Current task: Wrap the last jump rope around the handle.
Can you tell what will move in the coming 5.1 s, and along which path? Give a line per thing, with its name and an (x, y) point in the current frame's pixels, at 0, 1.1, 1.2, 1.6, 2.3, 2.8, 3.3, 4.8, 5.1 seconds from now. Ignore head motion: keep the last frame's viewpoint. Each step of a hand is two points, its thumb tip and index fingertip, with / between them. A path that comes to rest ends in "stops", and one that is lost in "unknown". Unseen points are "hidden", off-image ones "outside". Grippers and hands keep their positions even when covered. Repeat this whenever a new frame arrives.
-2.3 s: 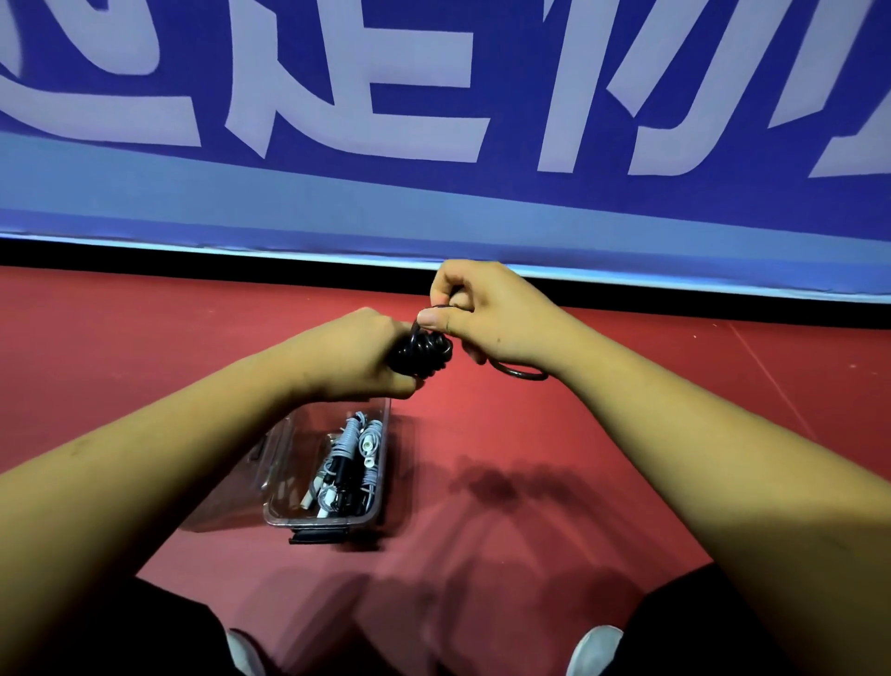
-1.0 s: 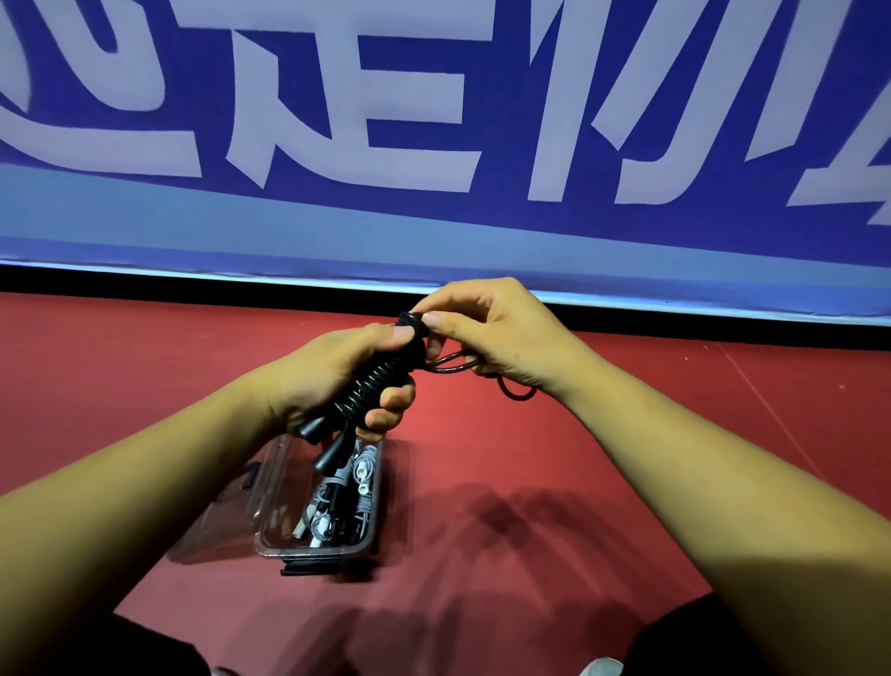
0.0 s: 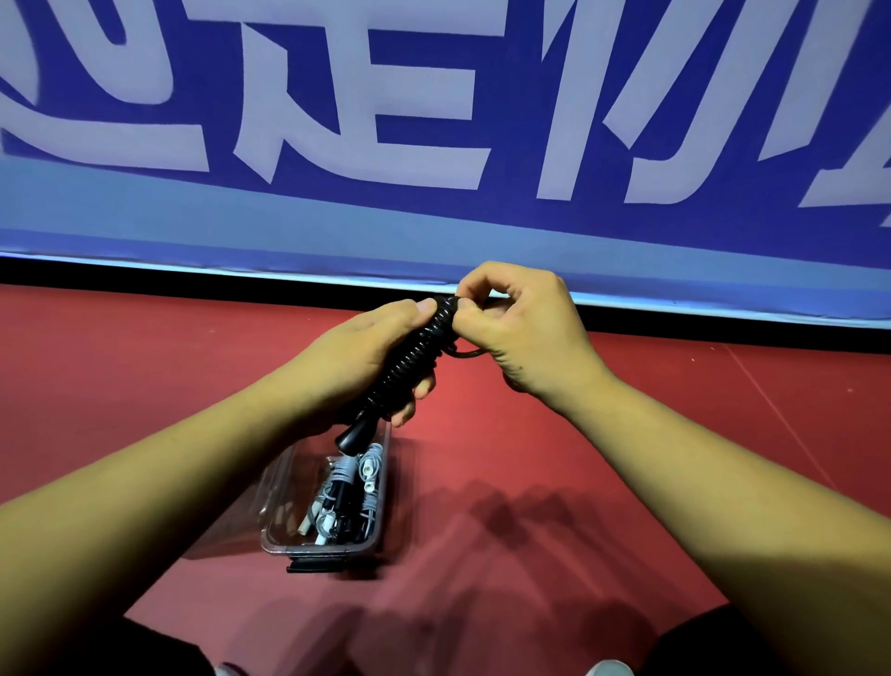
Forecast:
black jump rope: (406, 365) (385, 346) (380, 345) (374, 371) (390, 376) (389, 396) (391, 383) (408, 364) (392, 360)
left hand: (440, 299)/(442, 344) (423, 310)/(421, 301) (410, 299)/(416, 294) (429, 320)/(410, 337) (444, 384)/(423, 378) (433, 336)/(420, 363) (426, 321)/(415, 353) unknown
right hand: (459, 311)/(460, 317) (446, 321)/(437, 344) (445, 330)/(440, 351) (463, 292)/(462, 321) (441, 356)/(438, 361) (436, 346)/(452, 339) (436, 337)/(439, 340) (447, 278)/(455, 304) (453, 296)/(454, 315)

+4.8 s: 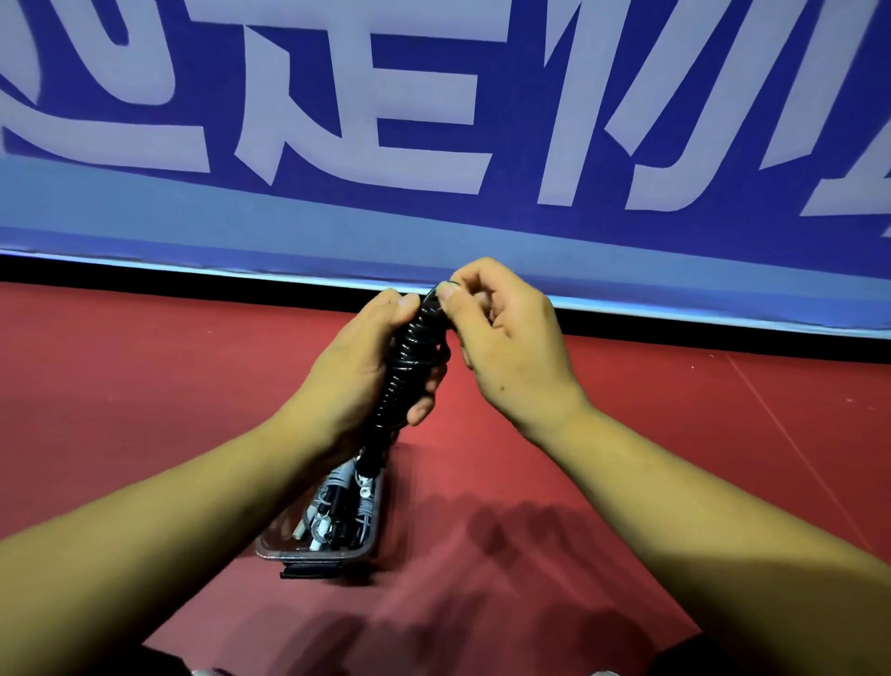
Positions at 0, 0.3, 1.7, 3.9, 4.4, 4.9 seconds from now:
black jump rope: (405, 374) (390, 369) (413, 372) (402, 372) (384, 385) (393, 373)
right hand: (446, 287)/(454, 314) (451, 305)/(452, 324) (442, 328)/(462, 349) (466, 323)/(464, 312) (456, 317)/(437, 303) (472, 278)/(466, 283)

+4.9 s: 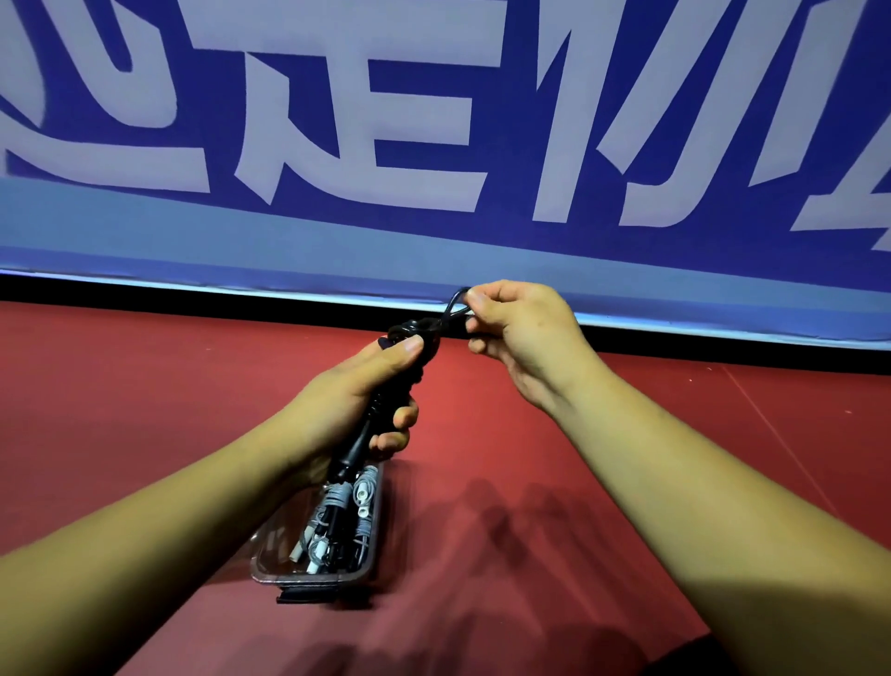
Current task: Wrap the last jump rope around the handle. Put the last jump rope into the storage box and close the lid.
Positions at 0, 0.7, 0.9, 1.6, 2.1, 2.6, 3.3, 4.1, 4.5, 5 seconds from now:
black jump rope: (388, 394) (319, 410) (312, 438) (293, 517) (293, 517) (293, 517) hidden hidden hidden hidden
clear plastic box lid with black handle: (226, 551) (226, 551) (226, 551) (226, 551) (155, 474) (148, 491) (110, 403) (265, 460) (266, 466) (270, 471)
left hand: (423, 333)/(428, 355) (341, 412)/(341, 393) (327, 441)/(327, 429) (239, 468)/(239, 475) (188, 548)/(192, 572) (177, 560)/(183, 566) (207, 445)/(198, 449) (285, 505)/(276, 488) (287, 509)/(278, 507) (286, 510)/(278, 508)
right hand: (467, 298)/(461, 304) (351, 373)/(370, 361) (335, 414)/(354, 401) (313, 446)/(311, 444) (227, 490)/(241, 479) (213, 506)/(248, 494) (291, 424)/(307, 424) (365, 496)/(378, 491) (323, 548)/(342, 494) (311, 590)/(314, 532)

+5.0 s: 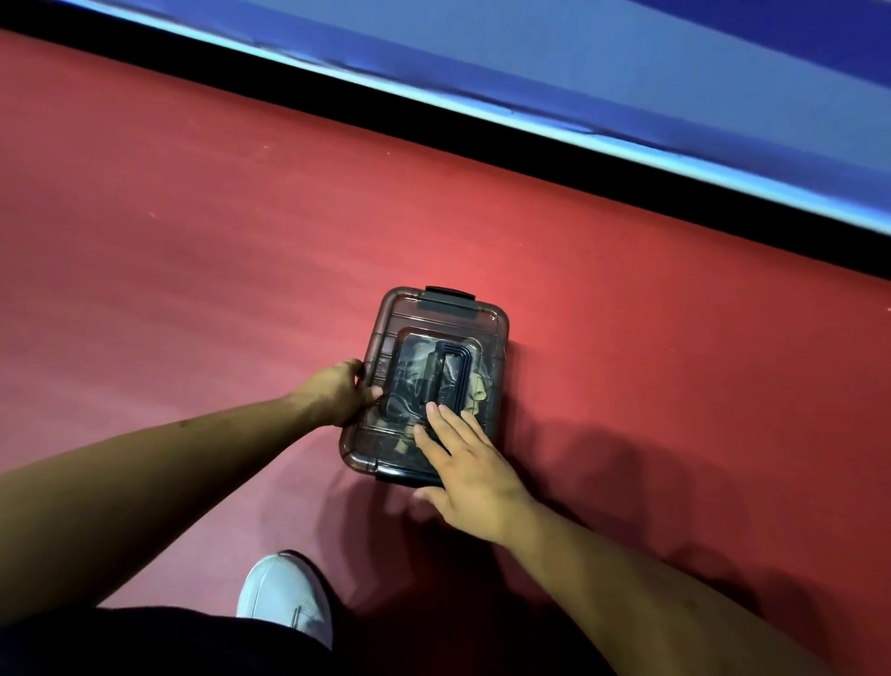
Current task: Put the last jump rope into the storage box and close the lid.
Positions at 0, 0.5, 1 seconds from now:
left hand: (384, 388)/(372, 380) (387, 375)/(417, 344) (385, 385)/(419, 350)
right hand: (416, 490)/(419, 422) (441, 308)/(479, 276) (441, 312)/(456, 291)

